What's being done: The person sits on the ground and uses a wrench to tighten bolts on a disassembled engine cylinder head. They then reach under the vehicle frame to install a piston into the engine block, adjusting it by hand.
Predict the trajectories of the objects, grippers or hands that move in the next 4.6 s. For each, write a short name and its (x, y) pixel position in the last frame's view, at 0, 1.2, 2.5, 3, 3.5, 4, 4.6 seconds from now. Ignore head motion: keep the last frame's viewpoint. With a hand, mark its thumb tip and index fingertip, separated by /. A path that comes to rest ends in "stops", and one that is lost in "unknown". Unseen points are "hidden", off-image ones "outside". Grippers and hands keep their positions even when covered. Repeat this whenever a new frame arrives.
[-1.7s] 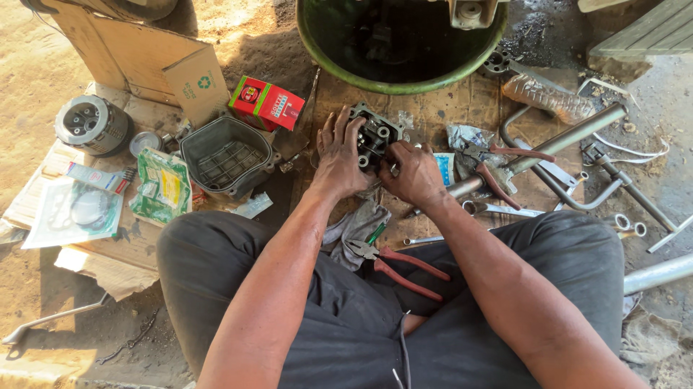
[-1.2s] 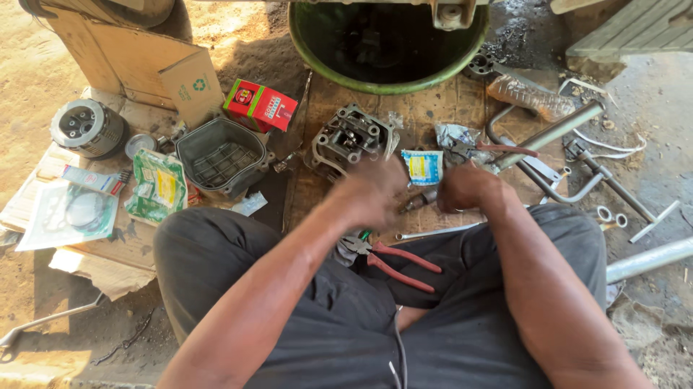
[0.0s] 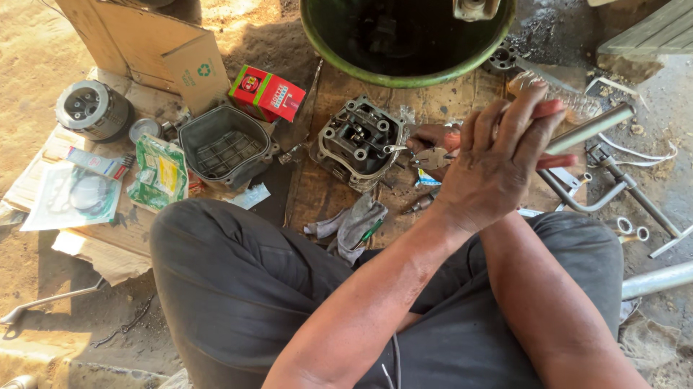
red-handled combination pliers: (536, 135) (454, 115) (456, 115) (459, 99) (463, 95) (439, 264) (382, 253)
left hand: (535, 143)/(557, 103) (457, 113)/(472, 79) (498, 120)/(441, 81) (492, 87)/(452, 92) (488, 89)/(459, 85) (449, 274)/(440, 247) (366, 162)/(380, 108)
right hand: (442, 147)/(424, 124) (483, 99)/(437, 92) (476, 112)/(431, 114) (424, 142)/(411, 134) (405, 167)/(408, 157) (408, 145)/(416, 142) (399, 135)/(404, 133)

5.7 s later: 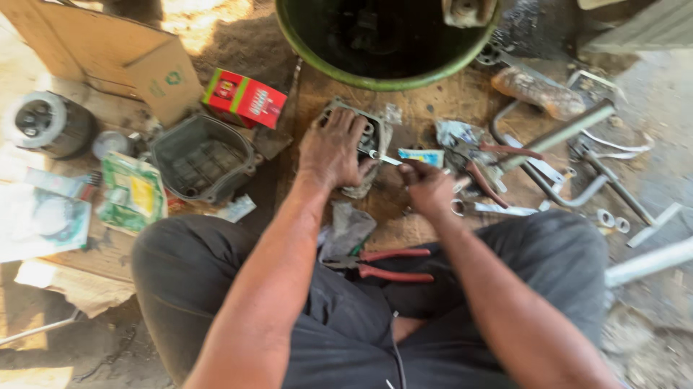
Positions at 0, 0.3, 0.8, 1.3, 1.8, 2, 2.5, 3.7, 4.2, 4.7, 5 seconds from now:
small silver ring wrench: (392, 161) (402, 145) (392, 145) (392, 149) (396, 143) (398, 147) (400, 159) (399, 218) stops
right hand: (403, 168)/(407, 164) (410, 147)/(420, 156) (394, 141)/(408, 139) (403, 151)/(405, 141) (408, 149)/(418, 146) (412, 151)/(417, 142) (407, 166)/(412, 159) (373, 161)/(378, 151) stops

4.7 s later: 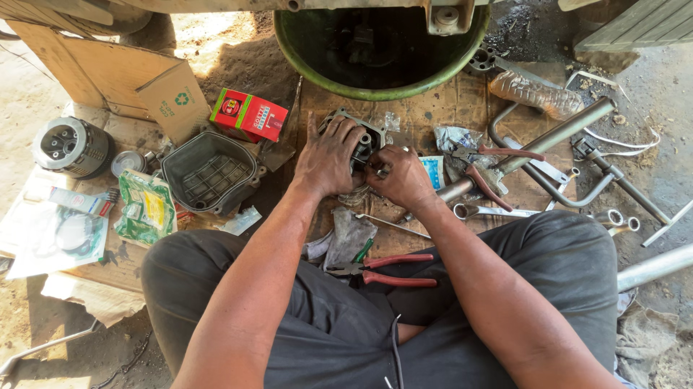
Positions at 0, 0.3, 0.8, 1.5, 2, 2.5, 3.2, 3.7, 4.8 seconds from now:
small silver ring wrench: (394, 225) (394, 225) (394, 225) (394, 225) (385, 182) (385, 164) (397, 158) (399, 161) (396, 153)
left hand: (362, 179)/(359, 128) (363, 180)/(359, 127) (367, 179)/(358, 128) (368, 178)/(358, 128) (364, 178)/(358, 128) (352, 196)/(362, 129) (372, 176)/(350, 132) (375, 176)/(353, 131) (370, 169)/(350, 127)
right hand: (369, 174)/(375, 166) (367, 174)/(374, 166) (368, 175)/(374, 166) (376, 187)/(386, 187) (392, 197)/(393, 180) (390, 161)/(400, 158) (415, 153)/(422, 152) (415, 155)/(423, 148) (401, 145)/(420, 153)

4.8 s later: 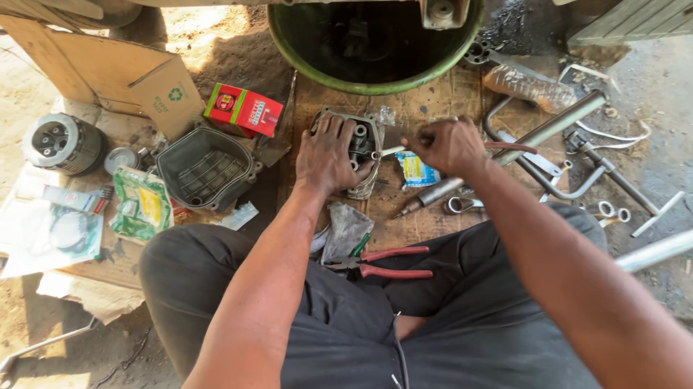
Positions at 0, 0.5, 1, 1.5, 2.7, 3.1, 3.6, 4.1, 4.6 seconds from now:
metal engine cylinder head: (355, 149) (356, 149) (356, 148) (353, 150) (336, 154) stops
small silver ring wrench: (396, 149) (393, 148) (395, 146) (392, 149) (377, 216) stops
left hand: (371, 165)/(349, 123) (372, 165)/(350, 121) (371, 163)/(350, 121) (372, 157)/(346, 121) (293, 143)/(295, 141) (298, 146)/(298, 144) (304, 152)/(303, 140) (298, 148)/(300, 138) (298, 149)/(301, 139)
right hand: (401, 141)/(420, 149) (398, 142)/(414, 139) (404, 148)/(418, 145) (404, 160)/(411, 160) (368, 161)/(368, 150) (369, 161)/(370, 152) (367, 162)/(370, 148) (365, 170)/(369, 131) (366, 170)/(371, 131)

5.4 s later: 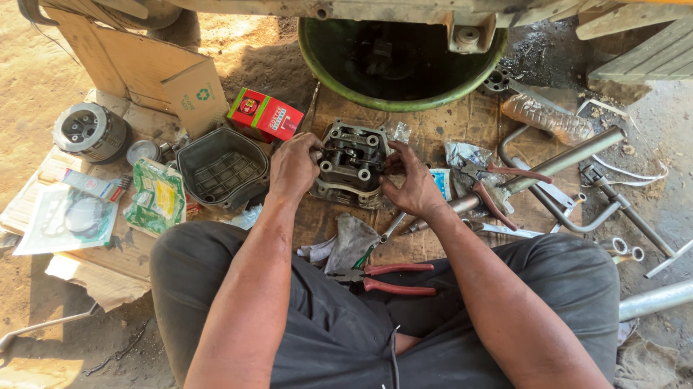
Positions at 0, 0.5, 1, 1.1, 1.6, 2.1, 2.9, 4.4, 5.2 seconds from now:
metal engine cylinder head: (352, 163) (352, 163) (360, 164) (354, 162) (354, 162) (354, 160) (370, 177) (330, 176) (362, 177)
grey cloth rag: (350, 242) (350, 242) (350, 242) (350, 242) (350, 242) (350, 242) (350, 242) (377, 152) (354, 188)
left hand: (318, 154)/(319, 145) (316, 136)/(319, 131) (356, 175)/(346, 140) (382, 204)/(379, 166) (358, 165)/(306, 139) (373, 177)/(334, 137) (350, 198)/(363, 150) (341, 157)/(389, 159) (345, 205)/(323, 136)
right hand: (382, 180)/(389, 142) (422, 142)/(416, 138) (424, 228)/(441, 210) (368, 259)/(372, 249) (419, 165)/(430, 161) (409, 151)/(414, 142) (387, 176)/(383, 162) (389, 192)/(386, 163) (374, 203)/(369, 195)

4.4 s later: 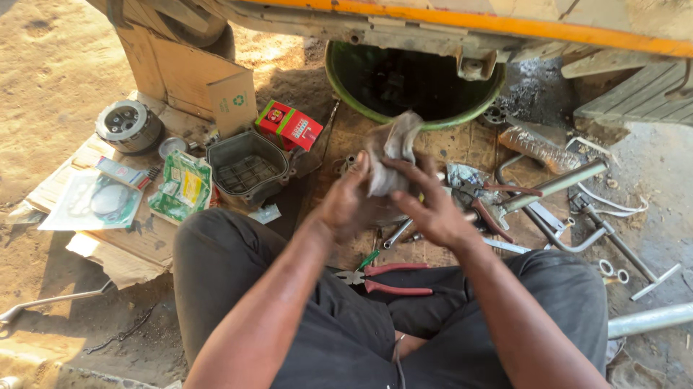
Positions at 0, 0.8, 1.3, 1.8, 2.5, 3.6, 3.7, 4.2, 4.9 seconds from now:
metal engine cylinder head: (349, 173) (372, 185) (375, 185) (374, 187) (374, 185) (373, 186) (372, 185) (375, 185) (205, 117)
grey cloth rag: (392, 155) (365, 192) (443, 269) (432, 236) (418, 224) stops
left hand: (361, 155)/(401, 163) (355, 208)/(340, 144) (358, 208)/(344, 138) (360, 208)/(352, 151) (359, 206)/(355, 150) (359, 207)/(354, 151) (359, 207)/(355, 152) (362, 204)/(355, 151) (211, 151)/(129, 95)
right hand: (400, 190)/(398, 166) (382, 208)/(378, 201) (405, 246)/(409, 240) (415, 221)/(426, 206) (396, 185)/(395, 176) (396, 184)/(395, 180) (395, 182)/(393, 179) (419, 191)/(428, 198) (416, 197)/(422, 198)

